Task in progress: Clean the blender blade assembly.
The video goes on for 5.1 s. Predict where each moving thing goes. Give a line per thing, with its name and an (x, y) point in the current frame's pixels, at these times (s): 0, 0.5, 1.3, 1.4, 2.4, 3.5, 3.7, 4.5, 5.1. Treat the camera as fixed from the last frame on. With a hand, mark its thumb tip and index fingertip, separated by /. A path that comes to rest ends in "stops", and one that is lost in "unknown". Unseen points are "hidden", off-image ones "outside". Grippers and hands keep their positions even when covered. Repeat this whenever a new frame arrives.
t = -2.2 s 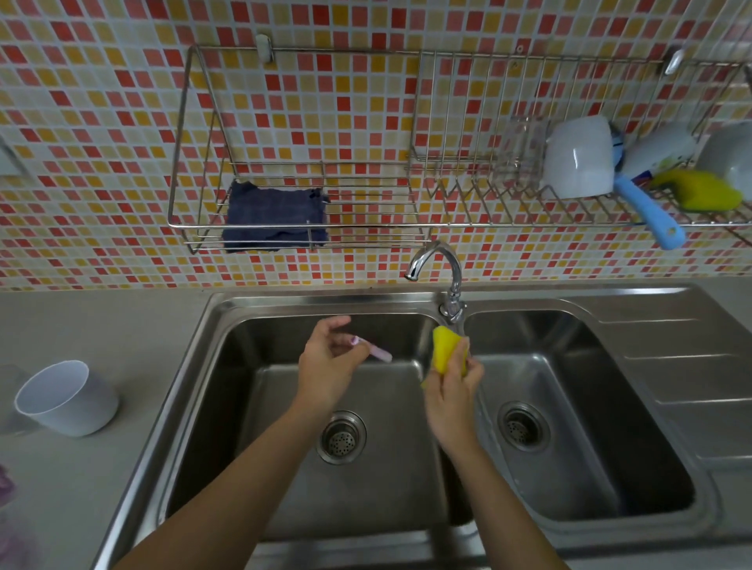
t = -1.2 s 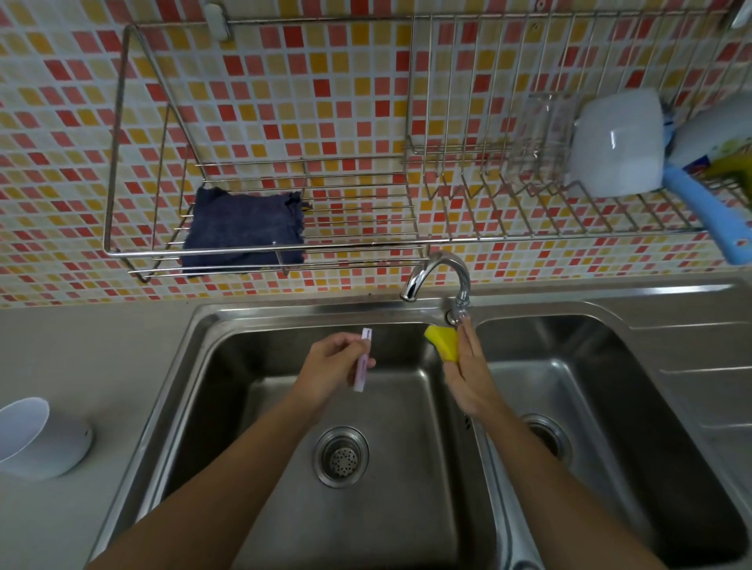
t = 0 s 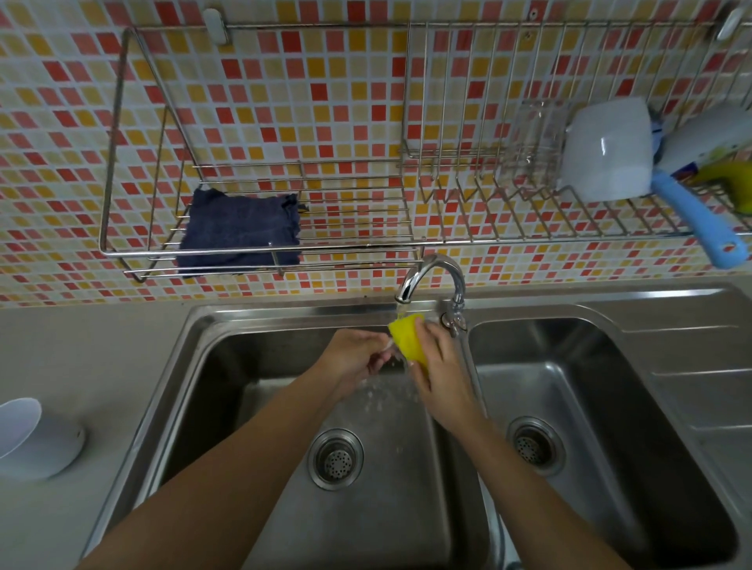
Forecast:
small white blade assembly stick: (389, 347) (398, 337) (395, 337) (396, 333) (395, 339) (395, 340) (396, 328) (402, 324) (363, 351)
yellow sponge: (407, 337) (424, 329) (427, 343) (421, 345) (419, 331) (422, 350) (420, 342) (439, 337) (438, 390)
left hand: (388, 341)/(394, 344) (385, 340)/(393, 340) (399, 338)/(397, 325) (402, 334)/(394, 316) (388, 331)/(402, 349) (393, 329)/(390, 334) (399, 327)/(398, 331) (405, 326)/(402, 324) (364, 360)/(363, 362)
right hand: (416, 355)/(427, 311) (420, 352)/(430, 309) (423, 361)/(443, 321) (419, 364)/(440, 324) (421, 352)/(437, 311) (412, 368)/(436, 324) (416, 358)/(442, 308) (441, 354)/(457, 312) (429, 398)/(438, 367)

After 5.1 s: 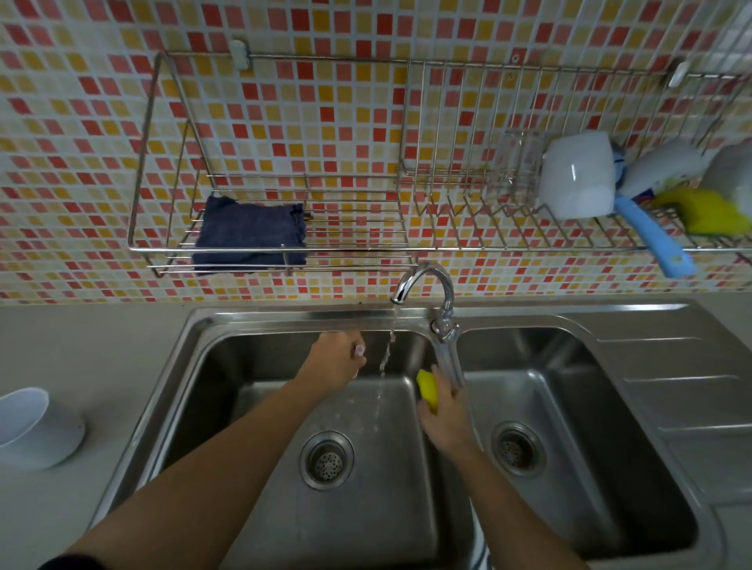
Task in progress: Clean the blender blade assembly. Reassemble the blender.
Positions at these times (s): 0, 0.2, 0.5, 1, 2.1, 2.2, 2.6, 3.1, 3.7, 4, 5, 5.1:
small white blade assembly stick: (360, 349) (345, 369) (326, 355) (287, 362) (255, 426) (245, 428) (94, 368) (4, 416) outside (28, 419) hidden hidden
yellow sponge: (428, 389) (407, 379) (396, 325) (333, 194) (337, 224) stops
white cylindrical blender body: (39, 429) (39, 429) (39, 429) (39, 429) (39, 429) (39, 429) (39, 429) (59, 427) (49, 427) (49, 419) outside outside
left hand: (360, 358)/(359, 359) (347, 372)/(344, 372) (329, 353)/(326, 353) (293, 355)/(288, 355) (261, 427)/(254, 412) (245, 425)/(237, 412) (86, 358)/(80, 338) outside/(12, 393) outside/(14, 384) outside (3, 464)/(11, 408) (1, 465)/(11, 408)
right hand: (419, 396)/(428, 367) (407, 374)/(410, 379) (396, 313)/(395, 348) (324, 200)/(347, 181) (305, 439)/(320, 410) (291, 440)/(306, 407) (156, 435)/(186, 395) outside/(76, 408) (3, 468)/(42, 409) outside/(55, 408) outside outside

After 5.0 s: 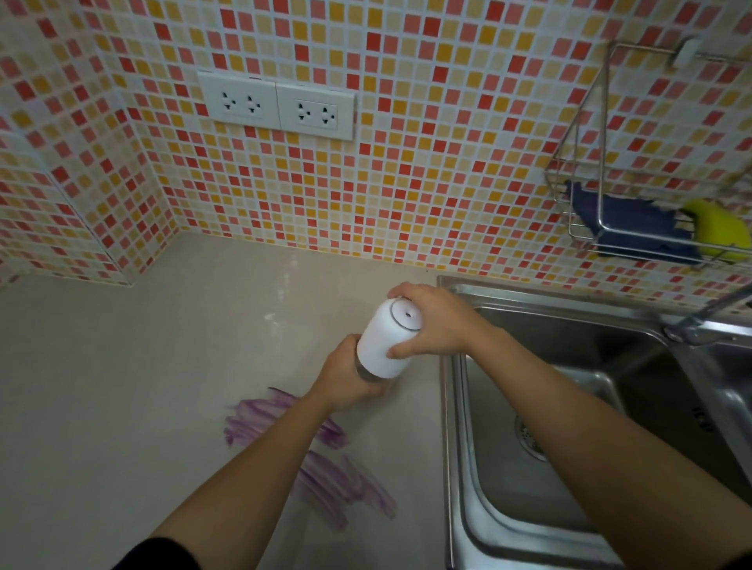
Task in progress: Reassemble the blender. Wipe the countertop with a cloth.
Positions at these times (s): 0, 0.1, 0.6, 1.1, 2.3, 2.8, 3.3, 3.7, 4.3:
white cylindrical blender body: (389, 338) (383, 339) (383, 340) (381, 356) stops
clear blender cup: (370, 374) (370, 377) (372, 378) (376, 390) hidden hidden hidden (376, 392) (376, 392)
dark blue cloth: (635, 227) (635, 227) (635, 227) (635, 227) (639, 226) (626, 226) (693, 171) (620, 229) (307, 515)
left hand: (388, 388)/(370, 341) (389, 388)/(370, 341) (389, 388)/(368, 342) (343, 398)/(335, 339) (631, 211)/(615, 202) (621, 212)/(601, 200) (745, 103)/outside (638, 162)/(596, 178) (283, 458)/(276, 469)
right hand: (386, 353)/(387, 293) (370, 346)/(378, 298) (384, 348)/(388, 305) (376, 371)/(392, 330) (676, 231)/(658, 213) (656, 239)/(637, 226) outside (714, 180)/(692, 178) (319, 471)/(323, 453)

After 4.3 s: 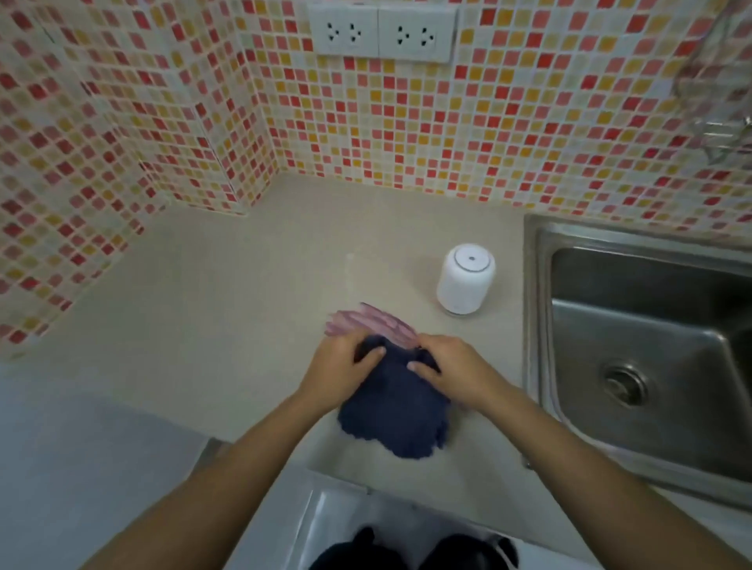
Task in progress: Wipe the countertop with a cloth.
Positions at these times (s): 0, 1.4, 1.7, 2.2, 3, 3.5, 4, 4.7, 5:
white cylindrical blender body: (465, 279) (465, 279) (465, 279) (485, 244) (531, 217) (526, 209) (530, 197) (493, 224) (469, 238)
dark blue cloth: (396, 400) (453, 387) (416, 433) (447, 416) (466, 351) (465, 381) (477, 334) (378, 293) (412, 319)
left hand: (380, 347)/(374, 355) (475, 386)/(472, 376) (456, 433)/(454, 399) (477, 416)/(477, 392) (500, 358)/(495, 325) (494, 376)/(490, 350) (500, 333)/(496, 313) (399, 295)/(391, 275) (435, 313)/(428, 291)
right hand: (409, 362)/(412, 350) (535, 392)/(530, 373) (511, 344)/(523, 317) (462, 280)/(489, 239) (502, 251)/(540, 212) (494, 241)/(533, 204) (499, 232)/(539, 190) (467, 256)/(501, 220) (447, 268)/(481, 233)

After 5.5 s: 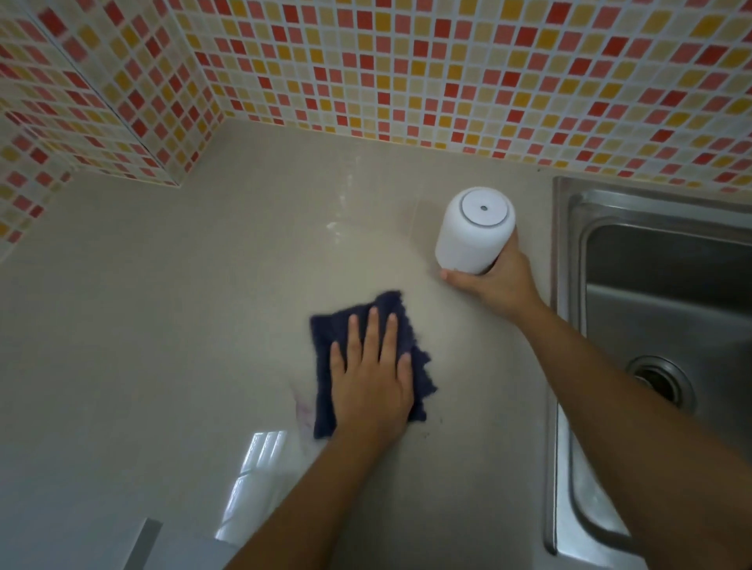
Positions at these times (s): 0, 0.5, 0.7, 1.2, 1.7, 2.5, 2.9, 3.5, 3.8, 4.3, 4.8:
dark blue cloth: (370, 364) (244, 365) (336, 420) (322, 389) (338, 447) (416, 562) (437, 555) (486, 336) (472, 525) (459, 506) (200, 414)
left hand: (401, 341)/(388, 308) (282, 372)/(277, 329) (375, 433)/(372, 387) (367, 399)/(369, 356) (368, 458)/(375, 407) outside/(435, 554) outside/(475, 534) (519, 343)/(520, 314) (500, 552)/(501, 508) (497, 517)/(488, 473) (223, 397)/(215, 370)
right hand: (443, 277)/(492, 215) (501, 462)/(529, 411) (513, 455)/(530, 404) (522, 453)/(532, 402) (531, 453)/(535, 402) outside/(616, 542) outside/(600, 507) (573, 511)/(578, 448) (575, 512)/(577, 448) (564, 518)/(573, 459) (417, 437)/(434, 383)

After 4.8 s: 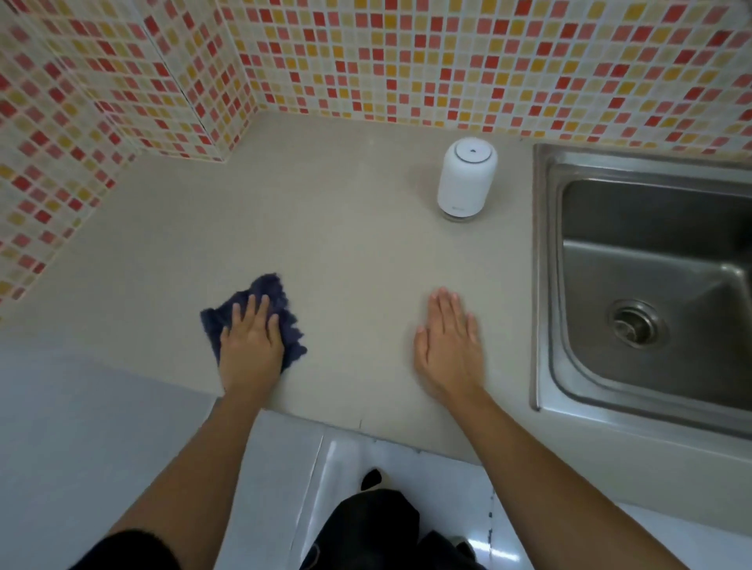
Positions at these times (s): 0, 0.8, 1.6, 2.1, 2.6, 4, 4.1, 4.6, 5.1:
dark blue cloth: (253, 326) (310, 216) (336, 206) (334, 288) (433, 331) (486, 435) (550, 389) outside outside
left hand: (271, 310)/(262, 295) (338, 213)/(336, 197) (362, 211)/(363, 199) (348, 291)/(361, 276) (452, 350)/(463, 331) (487, 373)/(482, 372) (535, 339)/(531, 339) outside outside
right hand: (427, 324)/(439, 294) (430, 308)/(449, 277) (431, 309)/(449, 277) (521, 335)/(539, 303) (527, 336)/(540, 302) (547, 406)/(557, 407) (605, 372)/(609, 371) outside outside

